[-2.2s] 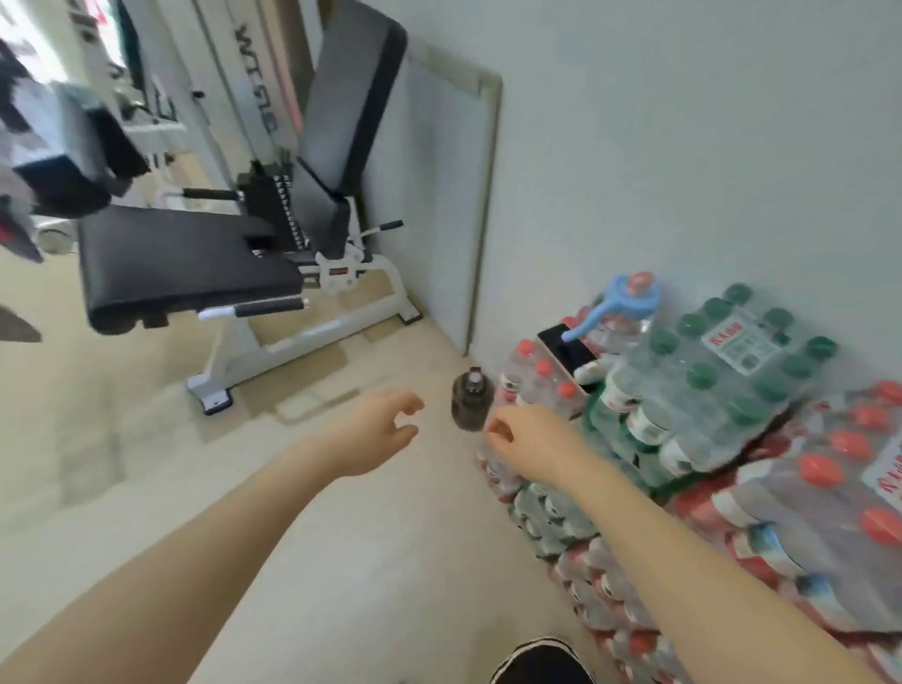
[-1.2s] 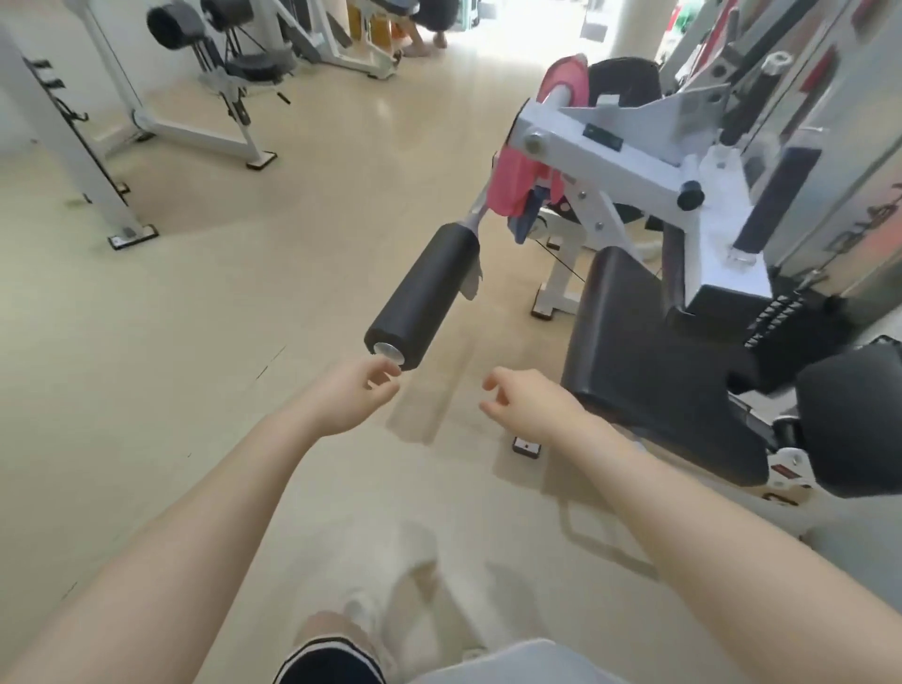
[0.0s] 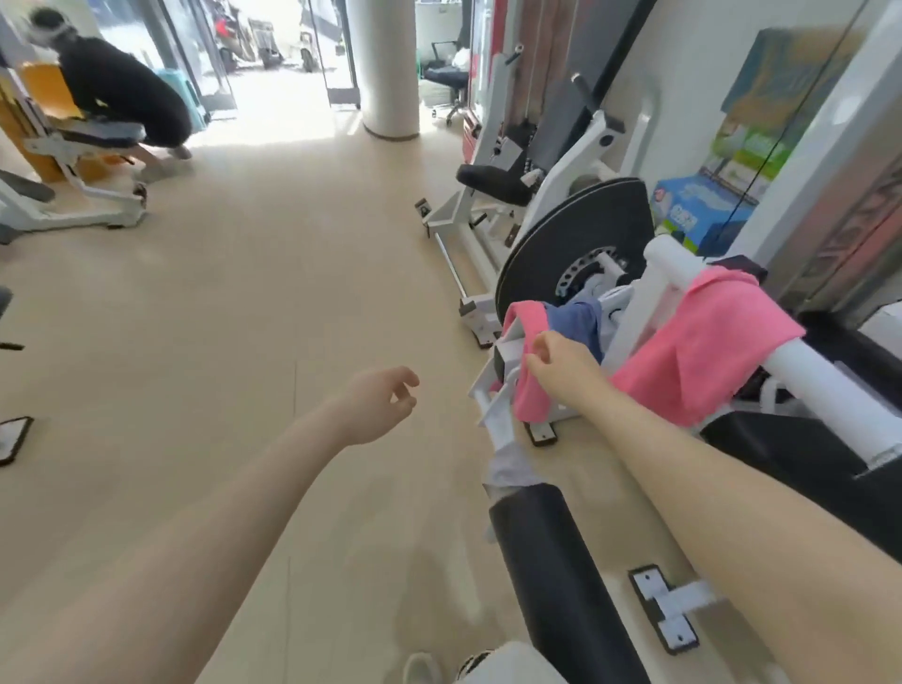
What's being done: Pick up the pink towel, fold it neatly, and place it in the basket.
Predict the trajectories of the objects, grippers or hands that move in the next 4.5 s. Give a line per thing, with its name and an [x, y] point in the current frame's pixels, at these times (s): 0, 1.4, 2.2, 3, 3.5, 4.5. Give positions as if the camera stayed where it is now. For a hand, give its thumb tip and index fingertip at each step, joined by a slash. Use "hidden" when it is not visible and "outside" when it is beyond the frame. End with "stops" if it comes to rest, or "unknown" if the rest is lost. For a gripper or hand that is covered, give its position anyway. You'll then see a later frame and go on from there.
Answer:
pink towel: [530, 355] [542, 247] [533, 528] hidden hidden hidden
left hand: [408, 393]/[415, 380] [560, 236]/[567, 239] [608, 532]/[613, 559] unknown
right hand: [533, 352]/[531, 350] [588, 236]/[576, 229] [633, 633]/[645, 625] unknown

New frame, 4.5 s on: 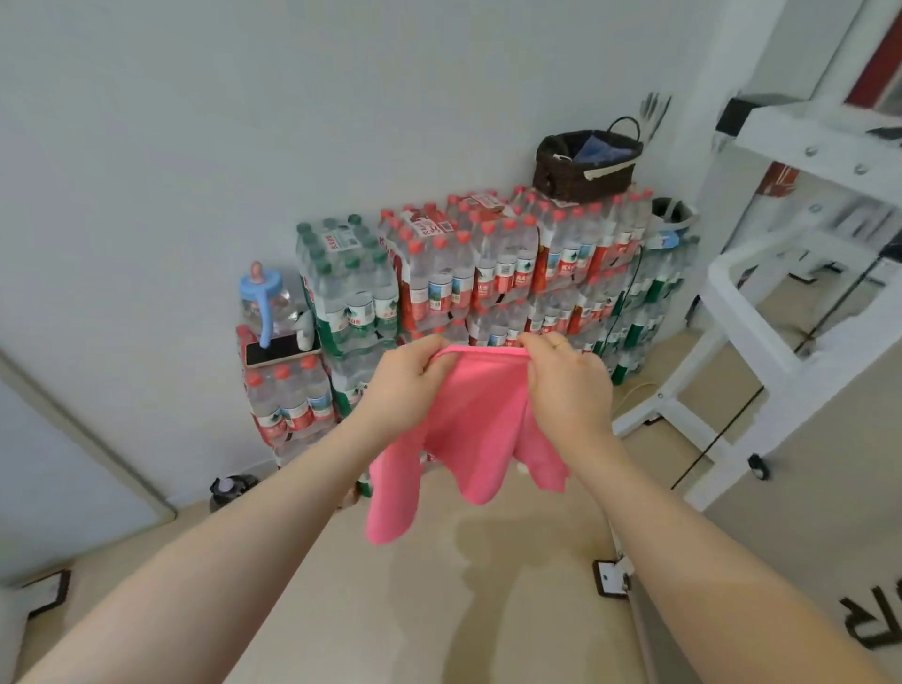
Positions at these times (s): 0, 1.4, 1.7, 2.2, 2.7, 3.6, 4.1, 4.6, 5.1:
pink towel: [472, 423] [428, 230] [428, 240] [416, 235] [429, 240] [436, 219] [415, 217] [418, 207] [431, 212]
left hand: [452, 346]/[454, 367] [348, 189]/[339, 190] [362, 226]/[358, 209] [477, 200]/[462, 201] [478, 200]/[458, 188] [353, 229]/[340, 225] [303, 200]/[298, 209] [317, 254]/[315, 256] [349, 259]/[352, 265]
right hand: [545, 353]/[525, 338] [452, 180]/[461, 184] [446, 195]/[450, 196] [488, 211]/[494, 212] [513, 171]/[511, 176] [347, 224]/[342, 220] [324, 200]/[319, 191] [357, 252]/[360, 261] [377, 265]/[355, 252]

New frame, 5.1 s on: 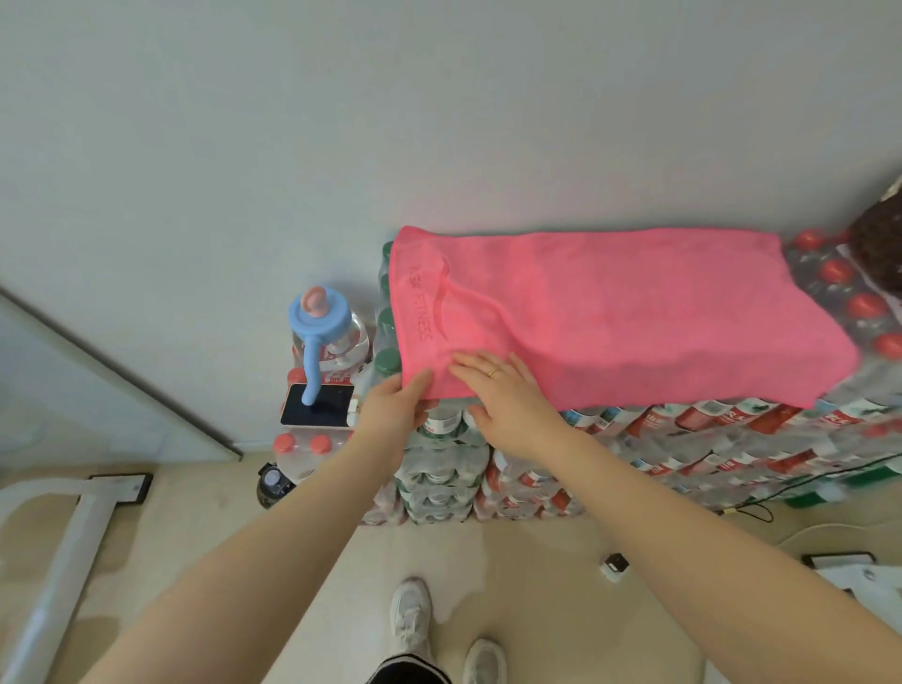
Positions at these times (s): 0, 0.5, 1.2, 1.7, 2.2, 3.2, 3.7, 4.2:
pink towel: [613, 317] [577, 330] [646, 323] [662, 322] [648, 315] [642, 315] [653, 311] [697, 223]
left hand: [429, 369]/[434, 374] [365, 393]/[359, 413] [575, 337]/[574, 338] [652, 338]/[661, 331] [667, 341]/[674, 329] [654, 342]/[673, 359] [672, 307]/[682, 321] [670, 53]/[696, 55]
right hand: [474, 396]/[445, 354] [459, 423]/[449, 377] [745, 405]/[734, 395] [767, 397]/[752, 392] [696, 308]/[684, 320] [681, 345]/[659, 342] [650, 366]/[680, 346] [780, 293]/[771, 288]

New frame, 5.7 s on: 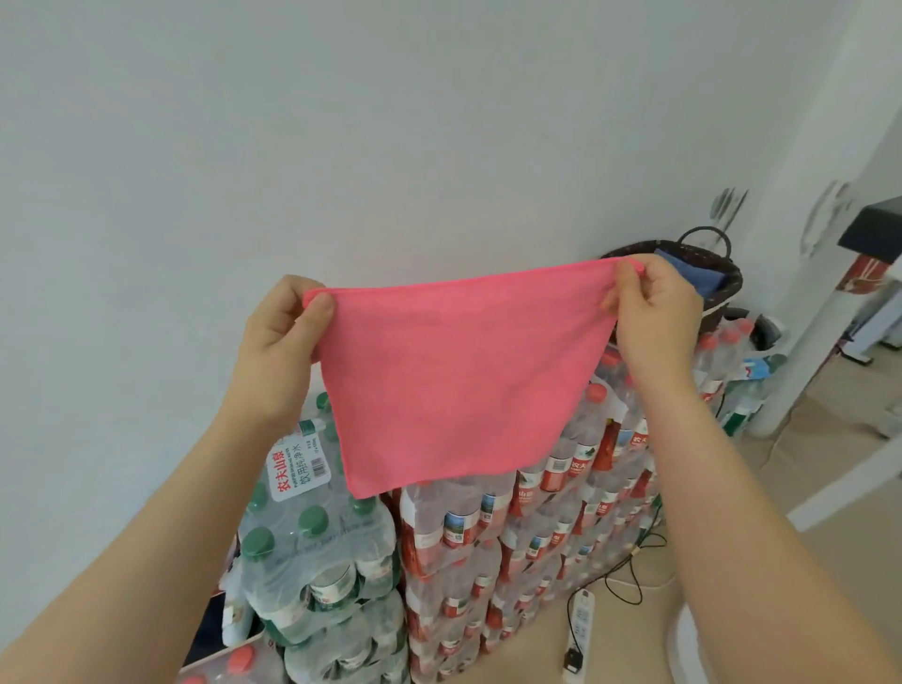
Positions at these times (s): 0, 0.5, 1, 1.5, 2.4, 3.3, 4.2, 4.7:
pink towel: [458, 378] [482, 429] [467, 423] [472, 416] [479, 415] [488, 414] [504, 419] [507, 409]
left hand: [331, 295]/[335, 312] [375, 357]/[387, 359] [355, 356]/[349, 374] [377, 423]/[372, 413] [425, 501]/[431, 501] [449, 481]/[447, 490] [446, 533]/[446, 486] [427, 432]/[446, 443]
right hand: [625, 262]/[607, 269] [546, 316]/[544, 328] [500, 312]/[506, 327] [536, 353]/[527, 351] [586, 419]/[577, 421] [610, 430]/[599, 421] [622, 425]/[621, 413] [602, 376]/[597, 374]

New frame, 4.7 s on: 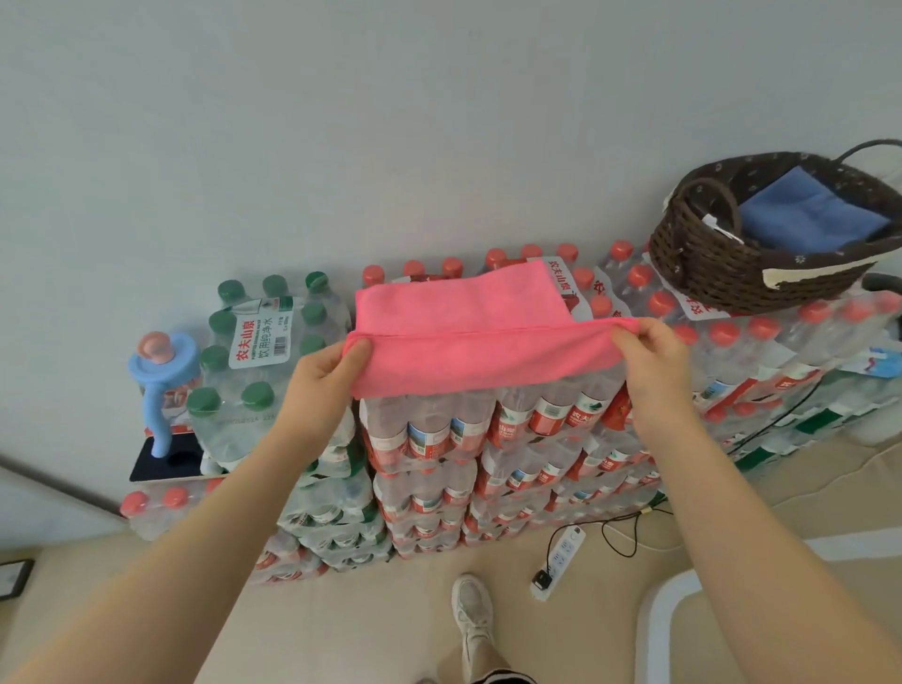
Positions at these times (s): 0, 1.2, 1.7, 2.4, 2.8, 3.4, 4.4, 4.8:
pink towel: [479, 336] [457, 313] [473, 313] [456, 313] [446, 307] [410, 316] [400, 301] [431, 294]
left hand: [366, 339]/[384, 356] [399, 272]/[397, 253] [449, 307]/[400, 276] [538, 320]/[515, 272] [439, 281]/[433, 284] [401, 293]/[417, 299] [377, 288]/[375, 282] [450, 281]/[449, 269]
right hand: [615, 324]/[610, 320] [499, 263]/[495, 233] [522, 291]/[534, 260] [534, 289]/[537, 293] [467, 267]/[469, 255] [423, 303]/[420, 299] [409, 304]/[432, 270] [427, 319]/[417, 298]

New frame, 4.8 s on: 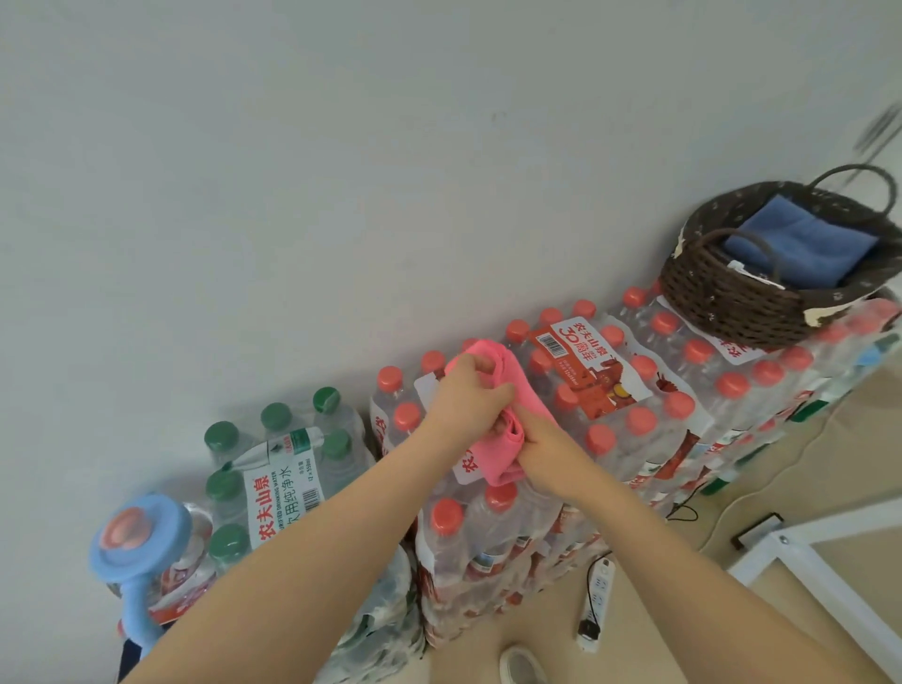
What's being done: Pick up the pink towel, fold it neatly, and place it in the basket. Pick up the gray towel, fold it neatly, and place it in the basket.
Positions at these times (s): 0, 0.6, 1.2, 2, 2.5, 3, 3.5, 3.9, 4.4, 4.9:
pink towel: [500, 412] [508, 409] [509, 411] [811, 210] [810, 230] [811, 233] [804, 232] [863, 198] hidden hidden
left hand: [505, 383]/[494, 366] [500, 397]/[513, 372] [503, 378]/[514, 365] [751, 201]/[749, 184] [770, 221]/[741, 215] [748, 244]/[762, 219] [739, 265]/[743, 253] [721, 193]/[728, 198] [400, 450]/[401, 446] unknown
right hand: [494, 436]/[470, 409] [539, 431]/[532, 421] [505, 479]/[528, 421] [834, 233]/[870, 204] [845, 236]/[863, 238] [801, 255]/[796, 249] [792, 285]/[759, 248] [757, 190]/[730, 196] [461, 445]/[451, 451] unknown

